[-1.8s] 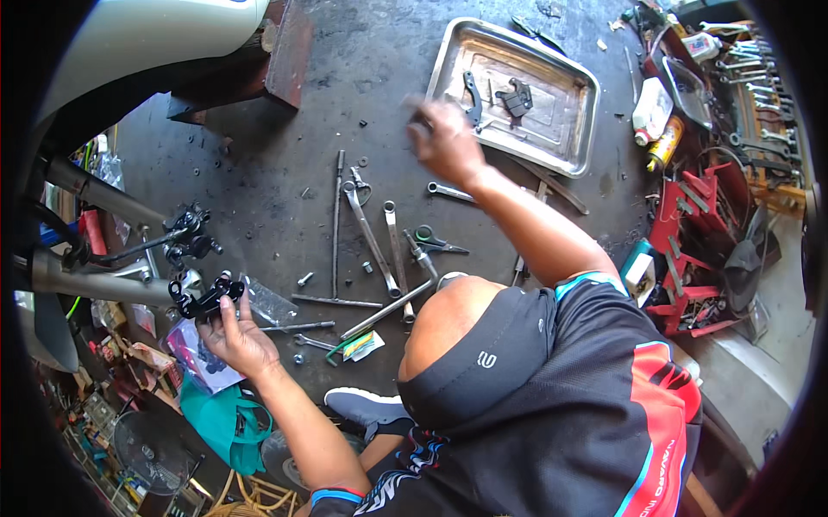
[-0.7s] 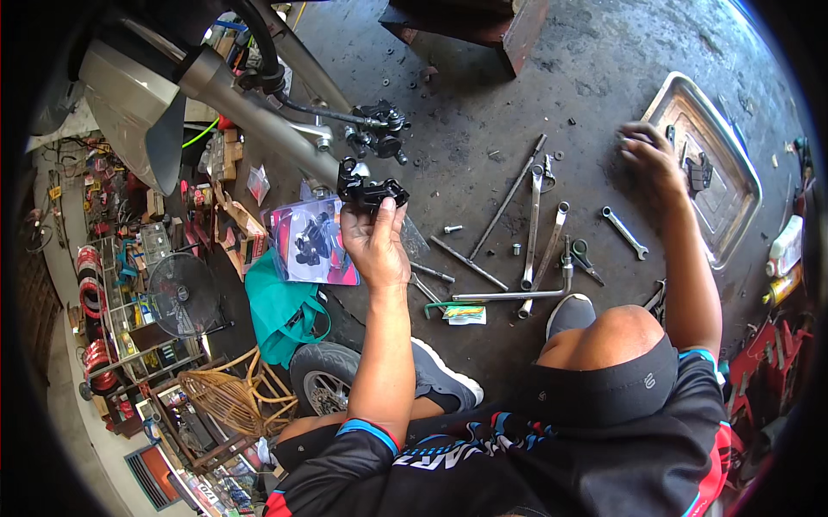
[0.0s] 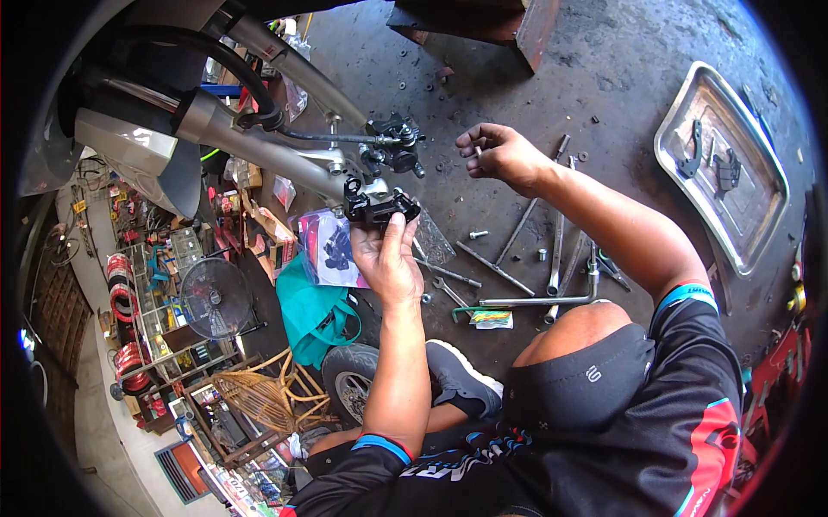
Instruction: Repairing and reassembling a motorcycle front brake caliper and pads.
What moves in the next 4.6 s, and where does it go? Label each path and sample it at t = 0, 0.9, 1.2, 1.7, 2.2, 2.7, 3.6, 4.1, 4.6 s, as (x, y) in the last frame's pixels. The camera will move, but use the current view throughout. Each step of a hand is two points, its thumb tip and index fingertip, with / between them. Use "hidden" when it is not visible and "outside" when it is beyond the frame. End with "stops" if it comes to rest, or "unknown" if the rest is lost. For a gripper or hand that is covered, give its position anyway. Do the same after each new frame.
black caliper mounting bracket: (380, 207) (393, 230) (424, 269) (433, 291) (415, 282) (412, 267) (425, 259) (431, 255) (436, 254)
small silver slide pin: (477, 151) (461, 206) (453, 232) (447, 260) (439, 261) (441, 265) (445, 249) (456, 244) hidden
left hand: (398, 218)/(372, 199) (407, 240)/(384, 219) (436, 273)/(419, 256) (440, 289)/(428, 274) (428, 292)/(408, 270) (415, 286)/(407, 253) (409, 273)/(414, 245) (419, 268)/(426, 242) (444, 275)/(437, 248)
right hand: (471, 166)/(460, 146) (459, 170)/(448, 165) (449, 211)/(442, 207) (441, 241)/(431, 237) (440, 248)/(425, 245) (444, 252)/(446, 254) (453, 228)/(453, 245) (459, 225)/(464, 249) (462, 229)/(463, 251)

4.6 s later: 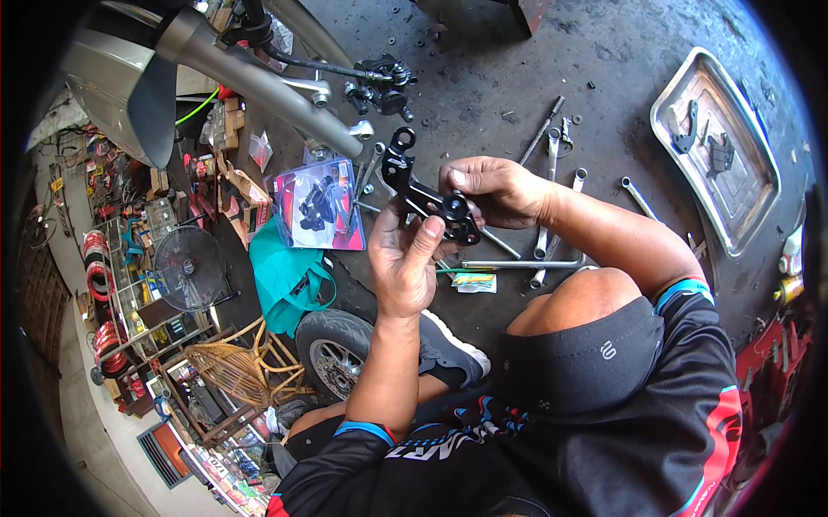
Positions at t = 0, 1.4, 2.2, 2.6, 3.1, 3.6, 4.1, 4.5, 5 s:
black caliper mounting bracket: (426, 198) (430, 198) (394, 160) (396, 151) (416, 148) (423, 149) (432, 158) (437, 160) (438, 163)
black brake caliper with hose: (382, 87) (382, 87) (382, 87) (382, 87) (430, 110) (424, 121) (431, 121) (436, 122) (441, 129)
left hand: (435, 219)/(427, 192) (434, 220)/(430, 195) (410, 168)/(387, 155) (407, 160)/(388, 147) (430, 157)/(415, 148) (445, 156)/(426, 149) (458, 166)/(435, 149) (463, 170)/(438, 152) (463, 170)/(440, 157)
right hand: (454, 172)/(454, 197) (461, 184)/(451, 202) (459, 168)/(447, 159) (387, 121)/(387, 46) (430, 85)/(412, 84) (433, 81)/(425, 103) (436, 79)/(425, 108) (439, 79)/(427, 111) (433, 83)/(420, 115)

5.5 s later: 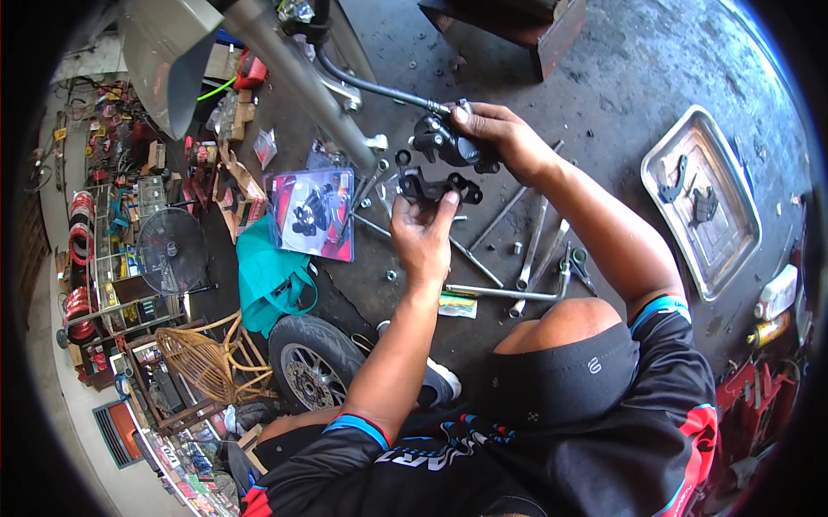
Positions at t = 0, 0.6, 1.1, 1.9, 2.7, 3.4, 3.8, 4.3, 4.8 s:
black caliper mounting bracket: (435, 187) (424, 191) (436, 187) (430, 212) (449, 214) (433, 198) (423, 201) (430, 222) (432, 223)
black brake caliper with hose: (453, 141) (451, 151) (449, 149) (452, 159) (448, 178) (444, 174) (436, 170) (434, 180) (434, 180)
left hand: (450, 197)/(432, 181) (443, 199)/(426, 197) (460, 201)/(440, 196) (455, 230)/(418, 182) (432, 215)/(427, 185) (430, 207)/(417, 176) (430, 207)/(412, 185) (399, 218)/(402, 197) (399, 216)/(410, 202)
right hand: (454, 112)/(441, 130) (455, 127)/(430, 131) (462, 131)/(424, 126) (453, 136)/(435, 123) (443, 152)/(441, 147) (440, 150)/(439, 134) (479, 196)/(426, 126) (483, 223)/(428, 134) (485, 223)/(430, 133)

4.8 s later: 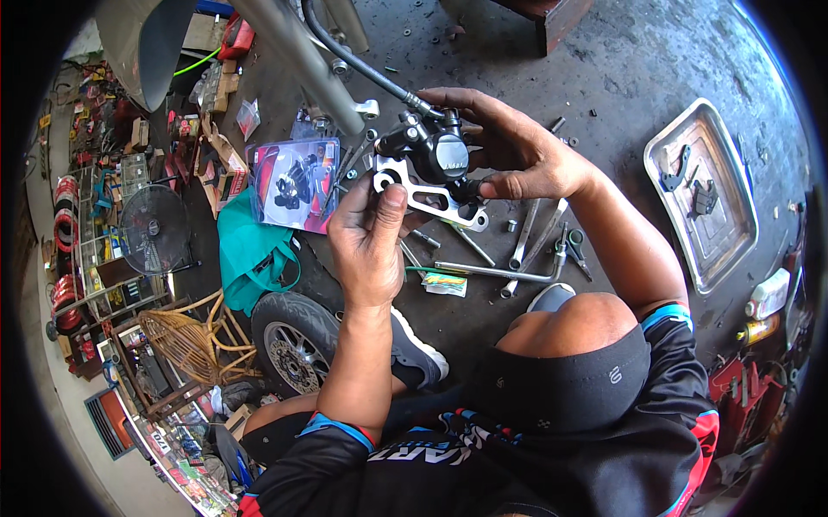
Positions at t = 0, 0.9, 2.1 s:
black caliper mounting bracket: (428, 198) (419, 199) (432, 158)
black brake caliper with hose: (432, 150) (431, 149) (431, 123)
left hand: (391, 188)/(403, 174) (386, 191)/(393, 173) (411, 156)/(407, 139)
right hand: (489, 200)/(429, 97) (482, 210)/(435, 97) (482, 162)/(427, 80)

